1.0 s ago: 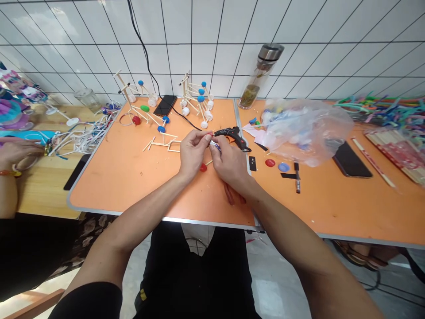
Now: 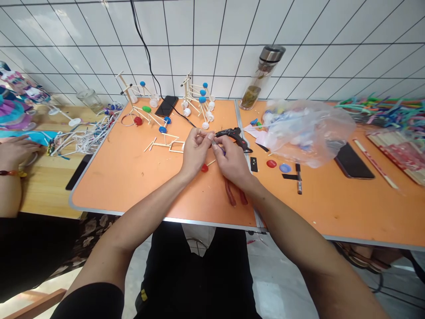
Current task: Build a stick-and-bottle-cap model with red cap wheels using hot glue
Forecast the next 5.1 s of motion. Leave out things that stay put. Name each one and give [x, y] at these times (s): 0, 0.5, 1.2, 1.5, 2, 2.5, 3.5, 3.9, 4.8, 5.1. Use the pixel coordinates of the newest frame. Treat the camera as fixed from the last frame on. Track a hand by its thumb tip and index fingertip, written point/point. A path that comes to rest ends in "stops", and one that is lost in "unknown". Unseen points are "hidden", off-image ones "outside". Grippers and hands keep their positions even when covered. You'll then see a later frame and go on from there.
left hand: [216, 131]/[206, 137] [216, 132]/[205, 137] [216, 131]/[205, 138] [216, 134]/[212, 132] [216, 134]/[216, 129] [216, 135]/[213, 135] [217, 136]/[214, 135] [218, 133]/[217, 128] [217, 133]/[216, 131] [216, 135]/[215, 133]
right hand: [210, 146]/[211, 146] [214, 140]/[215, 147] [211, 143]/[212, 149] [210, 142]/[214, 147] [216, 139]/[215, 146] [214, 148]/[216, 149] [212, 144]/[218, 148] [216, 137]/[216, 146] [214, 140]/[219, 144] [214, 143]/[217, 145]

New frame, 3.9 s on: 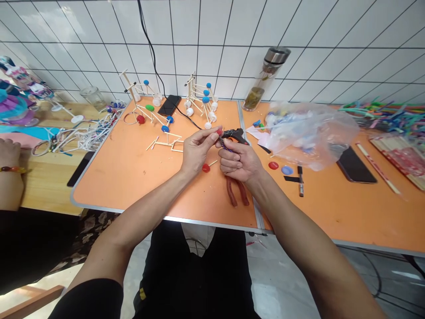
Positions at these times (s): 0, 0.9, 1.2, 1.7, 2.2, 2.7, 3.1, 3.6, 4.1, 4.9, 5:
left hand: [221, 133]/[221, 128] [221, 134]/[219, 131] [219, 136]/[218, 133] [218, 136]/[215, 134] [221, 136]/[217, 131] [223, 136]/[220, 132] [222, 137]/[216, 137] [222, 137]/[217, 136] [222, 136]/[218, 134] [220, 133]/[215, 134] [220, 134]/[214, 134]
right hand: [219, 137]/[219, 146] [217, 140]/[222, 145] [217, 143]/[219, 146] [216, 148]/[219, 148] [219, 139]/[221, 146] [221, 140]/[219, 147] [219, 148]/[218, 148] [216, 146]/[217, 149] [216, 141]/[221, 145] [218, 137]/[217, 147] [215, 139]/[217, 147]

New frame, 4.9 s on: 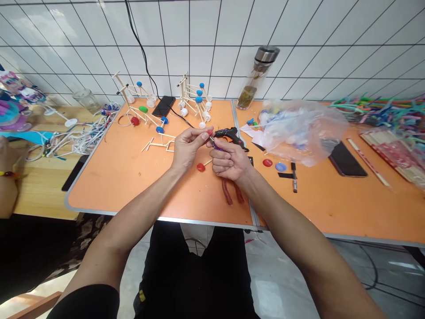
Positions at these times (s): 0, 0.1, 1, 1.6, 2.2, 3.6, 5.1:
red bottle cap: [211, 133] [209, 133] [209, 134] [211, 131] [211, 133] [203, 134] [198, 132]
small purple-handled scissors: [216, 144] [216, 144] [214, 143] [216, 143] [217, 143] [210, 143] [223, 136]
left hand: [211, 132]/[207, 133] [212, 133]/[207, 133] [212, 135]/[211, 132] [212, 133]/[211, 129] [212, 131]/[211, 131] [199, 129]/[204, 130] [193, 129]/[200, 124]
right hand: [211, 137]/[210, 146] [208, 139]/[210, 146] [210, 144]/[211, 144] [211, 136]/[210, 144] [210, 138]/[210, 146] [211, 146]/[212, 144] [217, 141]/[221, 135]

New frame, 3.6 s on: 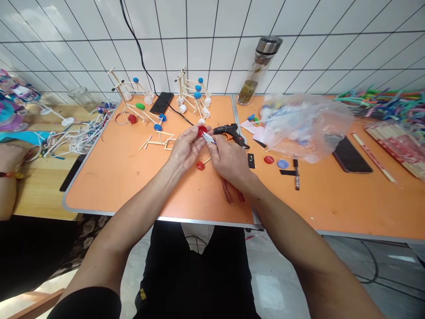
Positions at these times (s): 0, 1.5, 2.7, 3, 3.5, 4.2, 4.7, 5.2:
red bottle cap: [202, 131] [197, 129] [194, 128] [193, 127] [198, 130] [204, 135] stops
red bottle cap: [200, 165] [200, 165] [200, 154] [210, 148] [207, 151] [210, 153] [217, 151] [225, 149]
short wooden stick: [207, 160] [207, 160] [207, 153] [206, 153] [205, 152] [210, 144] [214, 139] [214, 139]
small purple-handled scissors: [210, 140] [223, 133] hidden hidden hidden hidden hidden hidden
left hand: [198, 126]/[203, 127] [192, 126]/[199, 121] [189, 125]/[193, 117] [188, 124]/[192, 117] [193, 126]/[197, 120] [200, 131]/[203, 130] stops
right hand: [210, 144]/[212, 142] [217, 139]/[221, 132] [208, 153]/[203, 155] [215, 145]/[208, 143] [212, 147]/[209, 145] [218, 149]/[211, 145] [219, 149]/[215, 140] [218, 146]/[214, 141]

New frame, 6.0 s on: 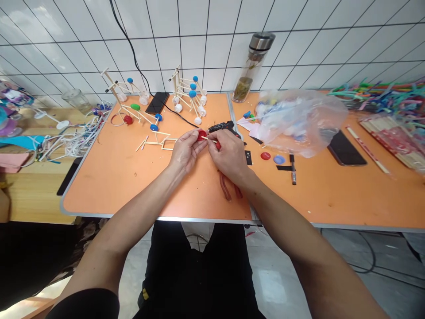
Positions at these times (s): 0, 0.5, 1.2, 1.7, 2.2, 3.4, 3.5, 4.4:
left hand: [198, 132]/[201, 130] [200, 132]/[204, 131] [208, 132]/[207, 131] [206, 134]/[209, 131] [207, 134]/[210, 131] [205, 134]/[207, 133] stops

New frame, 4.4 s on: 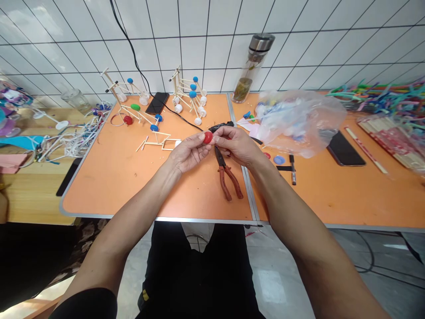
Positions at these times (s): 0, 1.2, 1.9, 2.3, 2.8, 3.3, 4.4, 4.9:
red bottle cap: [207, 137] hidden hidden [205, 151] hidden hidden [190, 137] [190, 139]
red bottle cap: hidden hidden [225, 149] [221, 157] [216, 148] [211, 137] stops
short wooden stick: hidden hidden [214, 156] [213, 166] [206, 156] [205, 136] hidden [207, 138]
left hand: [206, 136]/[208, 135] [215, 136]/[212, 134] [212, 145]/[216, 145] [217, 155]/[220, 160] [207, 141]/[208, 145] [206, 132]/[202, 133] [209, 136]/[205, 136] [210, 138]/[207, 138]
right hand: [211, 139]/[215, 141] [206, 139]/[214, 146] [224, 114]/[210, 135] [212, 125]/[200, 140] [201, 143]/[207, 141] [208, 144]/[209, 132] [204, 142]/[205, 133] [210, 141]/[206, 131]

